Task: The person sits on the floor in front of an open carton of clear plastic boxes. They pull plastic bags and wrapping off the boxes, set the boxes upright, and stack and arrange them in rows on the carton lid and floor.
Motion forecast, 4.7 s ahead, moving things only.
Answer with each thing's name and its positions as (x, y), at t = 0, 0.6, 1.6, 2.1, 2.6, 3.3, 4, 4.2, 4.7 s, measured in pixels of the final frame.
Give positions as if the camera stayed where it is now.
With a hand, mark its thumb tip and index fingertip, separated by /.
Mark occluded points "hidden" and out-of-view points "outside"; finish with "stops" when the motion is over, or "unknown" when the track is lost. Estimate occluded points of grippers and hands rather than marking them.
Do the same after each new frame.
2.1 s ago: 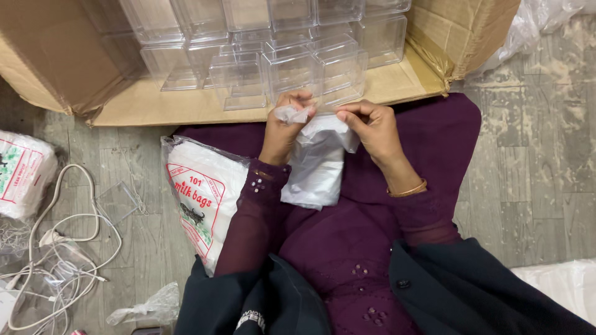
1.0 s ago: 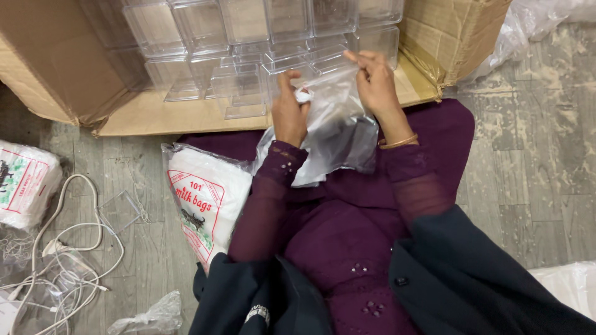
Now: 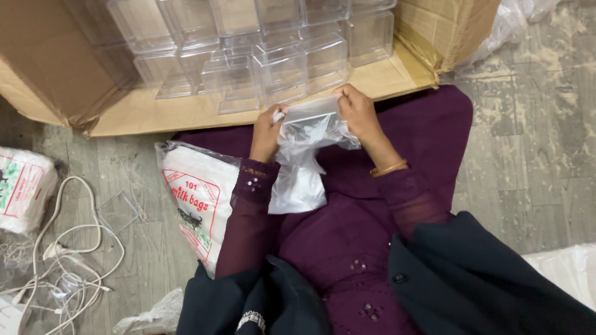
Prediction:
bunch of thin plastic bags: (298, 177) (315, 164) (323, 163) (312, 165) (315, 137) (315, 160) (334, 156) (333, 154) (335, 150)
clear plastic box: (312, 126) (520, 78) hidden hidden hidden hidden hidden hidden hidden
clear plastic box: (326, 60) (326, 60) (326, 60) (326, 60) (325, 59) (342, 119) (495, 71) (528, 29) hidden
clear plastic bag: (317, 128) (517, 74) hidden hidden hidden hidden hidden hidden hidden
clear plastic bag: hidden hidden hidden (320, 126) (344, 87) (359, 141) (493, 65) (526, 26) hidden
left hand: (288, 113)/(291, 110) (305, 99)/(318, 101) (324, 110)/(319, 109) (295, 96)/(304, 107) (298, 73)/(300, 49) (311, 104)/(312, 97) (334, 99)/(338, 100) (327, 96)/(337, 103) (326, 90)/(323, 102)
right hand: (341, 93)/(336, 94) (565, 88)/(541, 73) (343, 108)/(341, 109) (348, 95)/(349, 117) (351, 41)/(334, 26) (370, 93)/(368, 90) (541, 85)/(523, 73) (574, 40)/(561, 32) (368, 99)/(366, 77)

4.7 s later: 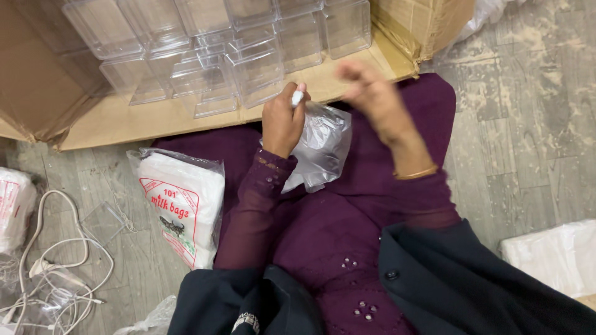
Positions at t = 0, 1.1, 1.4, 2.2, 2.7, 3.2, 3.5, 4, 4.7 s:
bunch of thin plastic bags: (319, 147) (275, 141) (275, 152) (276, 172) (280, 151) (285, 146) (285, 145) (283, 149) (246, 161)
clear plastic box: (258, 76) (255, 65) (273, 93) (311, 174) (467, 84) (478, 49) stops
clear plastic bag: hidden (295, 102) (293, 123) (309, 171) (464, 82) (476, 56) stops
left hand: (304, 87)/(303, 98) (232, 82)/(224, 58) (240, 83)/(242, 73) (296, 92)/(297, 86) (270, 92)/(276, 88) (254, 85)/(275, 87) (269, 98)/(272, 90) (261, 96)/(271, 99) (186, 95)/(167, 84)
right hand: (348, 93)/(345, 71) (290, 53)/(272, 35) (309, 70)/(298, 56) (319, 119)/(306, 127) (513, 85)/(496, 87) (413, 54)/(417, 40) (290, 102)/(291, 98) (287, 97)/(281, 91) (240, 61)/(226, 52)

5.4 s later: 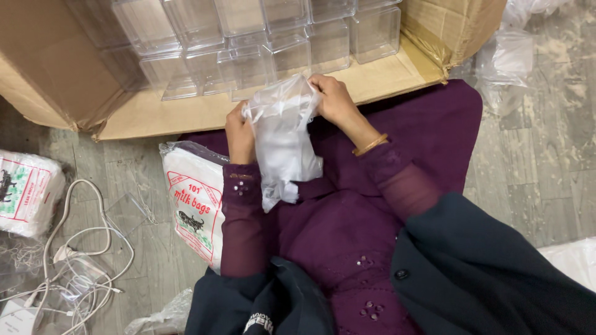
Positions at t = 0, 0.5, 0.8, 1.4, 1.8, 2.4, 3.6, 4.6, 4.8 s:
bunch of thin plastic bags: (284, 172) (276, 180) (246, 157) (229, 132) (231, 135) (232, 139) (272, 139) (251, 140) (250, 140)
clear plastic box: (281, 110) (303, 152) (299, 161) (503, 94) (505, 62) stops
clear plastic box: (375, 34) (375, 34) (375, 34) (375, 34) (375, 34) (377, 33) (395, 30) (351, 49) (338, 49)
clear plastic box: hidden hidden hidden (249, 74) (249, 74) (246, 73) (294, 79) (246, 68) (249, 70)
clear plastic bag: (282, 121) (300, 147) (299, 154) (501, 90) (503, 64) stops
left hand: (256, 109)/(259, 104) (268, 101)/(267, 97) (259, 104)/(261, 95) (217, 80)/(190, 66) (230, 86)/(207, 68) (241, 92)/(211, 56) (284, 95)/(265, 53) (242, 89)/(208, 55) (241, 90)/(208, 59)
right hand: (309, 88)/(312, 90) (307, 99)/(288, 110) (319, 119)/(304, 99) (540, 109)/(529, 106) (562, 43)/(579, 26) (367, 40)/(380, 6) (398, 33)/(429, 13) (356, 39)/(364, 15) (294, 59)/(289, 36)

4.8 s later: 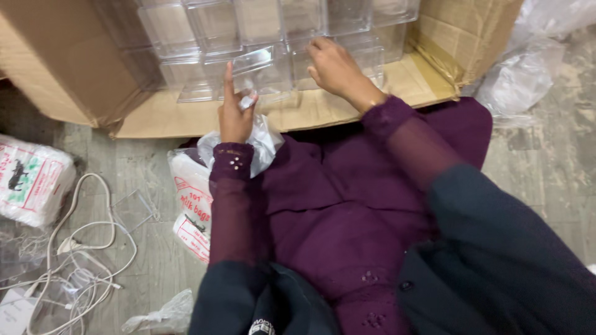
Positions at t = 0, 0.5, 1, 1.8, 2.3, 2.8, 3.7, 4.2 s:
bunch of thin plastic bags: (259, 144) (265, 140) (251, 134) (292, 145) (296, 147) (294, 145) (297, 147) (297, 149)
clear plastic box: (312, 65) (312, 46) (423, 37) (350, 76) (315, 96) (321, 105) (322, 100) (322, 100)
left hand: (254, 95)/(225, 64) (249, 86)/(241, 86) (292, 89)/(281, 81) (290, 84)/(298, 70) (302, 90)/(300, 66) (288, 80)/(307, 71) (302, 81)/(318, 82) (306, 83)/(319, 82)
right hand: (307, 69)/(305, 46) (318, 67)/(328, 30) (444, 31)/(423, 41) (378, 69)/(352, 62) (323, 92)/(327, 61) (320, 137)/(346, 67) (325, 135)/(325, 64) (320, 136)/(321, 66)

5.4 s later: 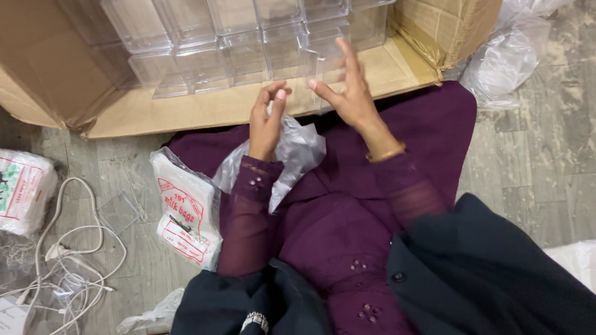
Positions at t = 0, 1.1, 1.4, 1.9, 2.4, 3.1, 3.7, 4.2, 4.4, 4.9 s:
bunch of thin plastic bags: (291, 156) (297, 176) (299, 178) (286, 157) (291, 153) (294, 172) (300, 143) (305, 161) (302, 161) (302, 154)
clear plastic box: (326, 82) (314, 111) (315, 112) (337, 65) (337, 70) (337, 70) (336, 68) (340, 105) (353, 139) (474, 88)
clear plastic bag: hidden hidden hidden hidden hidden (300, 135) (341, 101) (342, 124) (350, 136) (470, 88)
left hand: (282, 92)/(284, 81) (289, 99)/(309, 92) (293, 100)/(310, 90) (272, 91)/(261, 80) (267, 93)/(286, 101) (259, 93)/(268, 110) (309, 55)/(305, 45) (315, 98)/(313, 91) (323, 88)/(324, 82) (315, 90)/(317, 91)
right hand: (313, 88)/(343, 41) (318, 154)/(324, 72) (316, 153)/(324, 73) (320, 87)/(363, 29) (299, 119)/(297, 104) (327, 114)/(329, 129) (370, 50)/(362, 37) (370, 80)/(366, 80) (376, 86)/(341, 100) (510, 97)/(501, 76)

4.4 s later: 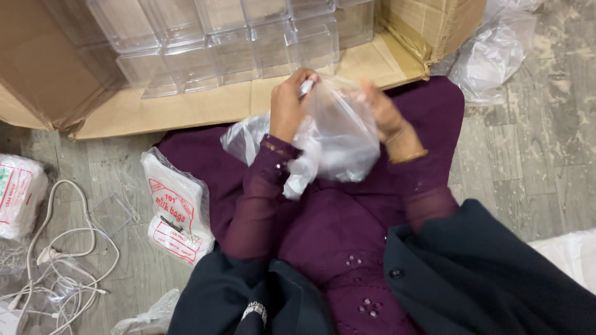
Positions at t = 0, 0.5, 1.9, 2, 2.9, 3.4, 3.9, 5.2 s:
bunch of thin plastic bags: (293, 158) (294, 151) (319, 144) (320, 146) (315, 149) (306, 159) (297, 136) (308, 175)
clear plastic box: (343, 135) (461, 82) hidden hidden hidden hidden hidden hidden
clear plastic box: (314, 45) (314, 45) (314, 45) (314, 45) (314, 45) (314, 45) (319, 47) (345, 125)
clear plastic bag: (340, 132) (457, 82) (509, 22) stops
clear plastic bag: hidden hidden hidden hidden (317, 116) (321, 135) (323, 67) (348, 127)
left hand: (312, 85)/(313, 79) (304, 87)/(307, 88) (312, 92)/(313, 84) (315, 89)/(308, 86) (299, 84)/(306, 78) (284, 86)/(293, 92) (290, 51)/(280, 38) (314, 82)/(311, 83)
right hand: (364, 82)/(330, 96) (496, 90)/(487, 70) (343, 95)/(341, 92) (342, 93)/(339, 92) (333, 70)/(328, 61) (331, 69)/(327, 86) (348, 24)/(337, 9) (367, 95)/(337, 102)

